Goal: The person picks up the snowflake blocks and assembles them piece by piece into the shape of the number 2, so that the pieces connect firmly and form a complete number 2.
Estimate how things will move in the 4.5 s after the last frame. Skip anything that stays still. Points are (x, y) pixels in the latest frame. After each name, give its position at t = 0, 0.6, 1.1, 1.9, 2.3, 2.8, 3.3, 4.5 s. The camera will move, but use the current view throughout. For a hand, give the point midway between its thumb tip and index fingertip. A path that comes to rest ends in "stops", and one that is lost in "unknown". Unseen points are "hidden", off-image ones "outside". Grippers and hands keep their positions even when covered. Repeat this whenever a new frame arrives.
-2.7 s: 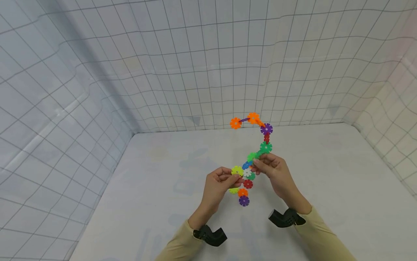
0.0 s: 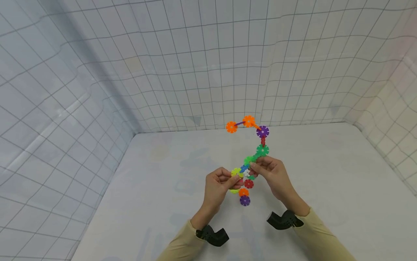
multicolored snowflake block chain: (262, 150) (265, 149) (266, 149) (264, 151) (263, 151) (259, 148) (250, 143) (258, 138)
yellow snowflake block: (237, 173) (234, 170) (236, 171) (235, 171) (235, 172) (241, 175) (238, 173) (245, 166)
left hand: (230, 177) (228, 172) (230, 174) (230, 175) (231, 177) (233, 179) (229, 175) (228, 190)

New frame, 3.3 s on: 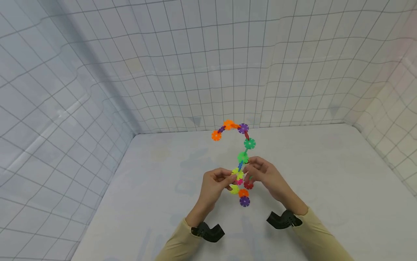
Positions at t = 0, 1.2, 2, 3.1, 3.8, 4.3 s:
multicolored snowflake block chain: (250, 144) (258, 139) (261, 139) (266, 139) (270, 147) (265, 143)
yellow snowflake block: (238, 174) (245, 167) stops
yellow snowflake block: (235, 190) (234, 190) (237, 177) stops
left hand: (229, 176) (228, 191) (228, 178) (231, 179) stops

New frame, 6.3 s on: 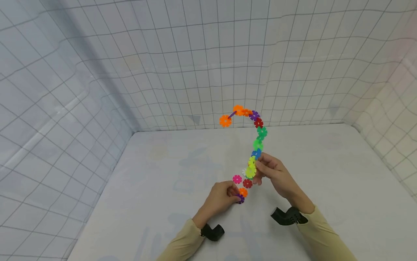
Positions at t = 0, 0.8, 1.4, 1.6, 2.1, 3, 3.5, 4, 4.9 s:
multicolored snowflake block chain: (262, 132) (265, 132) (263, 133) (264, 134) (265, 137) (261, 138) (252, 138) (246, 136) (246, 134)
yellow snowflake block: (252, 162) (251, 162) (248, 164) (247, 164) (246, 166) (243, 166) (237, 167) (232, 164) (231, 163)
yellow snowflake block: (251, 172) (248, 171) (246, 173) (245, 173) (242, 174) (240, 174) (235, 174) (230, 171) (228, 171)
purple snowflake block: (240, 199) (244, 185) (244, 182) (243, 181) (239, 182) (238, 181) (233, 181) (228, 179) (226, 178)
orange snowflake block: (243, 192) (243, 192) (243, 192) (243, 192) (243, 192) (243, 192) (243, 192) (243, 193) (244, 178)
left hand: (233, 196) (233, 183) (234, 180) (233, 180) (230, 179) (229, 178) (224, 179) (219, 177) (218, 176)
right hand: (248, 167) (248, 166) (245, 168) (244, 169) (242, 170) (239, 170) (237, 178) (237, 194) (239, 178)

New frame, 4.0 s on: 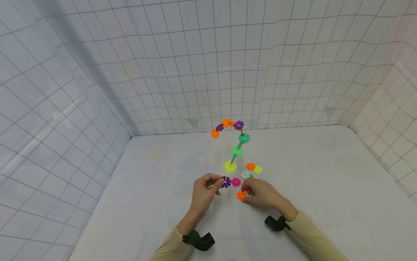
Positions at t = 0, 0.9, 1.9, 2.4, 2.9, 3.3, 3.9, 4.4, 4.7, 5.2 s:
multicolored snowflake block chain: (244, 138) (244, 137) (251, 140) (250, 141) (254, 145) (253, 145) (241, 138) (239, 140) stops
yellow snowflake block: (230, 167) (229, 165) (234, 169) (233, 170) (235, 173) (234, 172) (224, 164) (218, 163) stops
yellow snowflake block: (228, 174) (227, 173) (231, 177) (230, 179) (231, 181) (231, 180) (220, 171) (214, 170) stops
purple snowflake block: (226, 182) (225, 181) (228, 185) (227, 186) (228, 188) (227, 187) (217, 179) (210, 176) stops
orange snowflake block: (242, 196) (242, 180) (236, 182) (234, 183) (233, 185) (232, 184) (223, 176) (216, 175) stops
red snowflake block: (247, 186) (247, 186) (247, 186) (247, 186) (247, 186) (247, 186) (247, 186) (244, 186) (244, 186) (234, 177)
left hand: (217, 180) (216, 179) (220, 183) (220, 183) (220, 184) (220, 184) (209, 176) (203, 175) stops
right hand: (236, 197) (238, 181) (233, 186) (232, 189) (231, 189) (230, 189) (239, 178) (238, 189) (239, 189) (228, 178)

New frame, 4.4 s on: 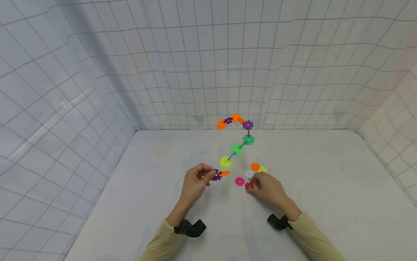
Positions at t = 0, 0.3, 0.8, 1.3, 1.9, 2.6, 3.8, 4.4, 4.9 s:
multicolored snowflake block chain: (248, 140) (248, 139) (250, 141) (252, 142) (257, 146) (259, 148) (258, 147) (251, 142) (249, 141)
yellow snowflake block: (225, 162) (225, 162) (225, 163) (227, 163) (231, 167) (232, 168) (232, 167) (226, 163) (224, 161)
red snowflake block: (250, 186) (250, 186) (241, 176) (239, 175) (239, 177) (239, 180) (237, 177) (232, 173) (231, 172)
right hand: (243, 188) (243, 188) (235, 177) (234, 174) (234, 177) (235, 181) (236, 175) (233, 183) (235, 185)

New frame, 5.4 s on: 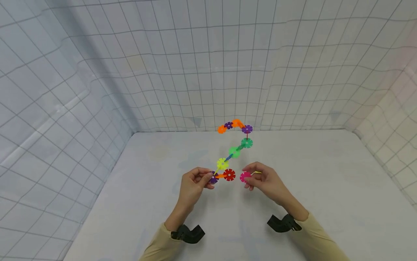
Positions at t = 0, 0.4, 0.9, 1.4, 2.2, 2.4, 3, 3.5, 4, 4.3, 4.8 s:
multicolored snowflake block chain: (247, 143) (248, 144) (252, 147) (254, 148) (254, 150) (254, 148) (253, 147) (252, 146) (256, 146) (254, 147) (252, 148)
left hand: (206, 174) (208, 175) (210, 176) (211, 177) (211, 177) (211, 177) (212, 177) (212, 178) (221, 181) (232, 180) (230, 178)

